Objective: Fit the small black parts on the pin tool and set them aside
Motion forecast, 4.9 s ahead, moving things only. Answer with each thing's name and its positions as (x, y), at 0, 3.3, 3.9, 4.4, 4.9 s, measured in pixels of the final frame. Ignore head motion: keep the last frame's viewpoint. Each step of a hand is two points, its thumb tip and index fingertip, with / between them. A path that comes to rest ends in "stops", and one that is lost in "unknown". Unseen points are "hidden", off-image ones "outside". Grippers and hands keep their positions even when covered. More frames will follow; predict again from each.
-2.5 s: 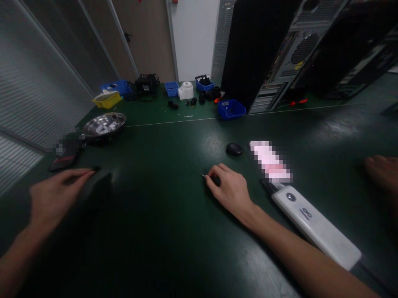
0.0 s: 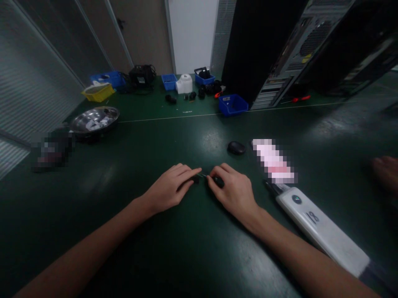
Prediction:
small black part: hidden (94, 169) (200, 176) (196, 175) (196, 177)
left hand: (192, 183)/(203, 171) (103, 175)/(102, 169) (191, 180)/(196, 177) (191, 178)/(197, 171) (190, 179)/(198, 174)

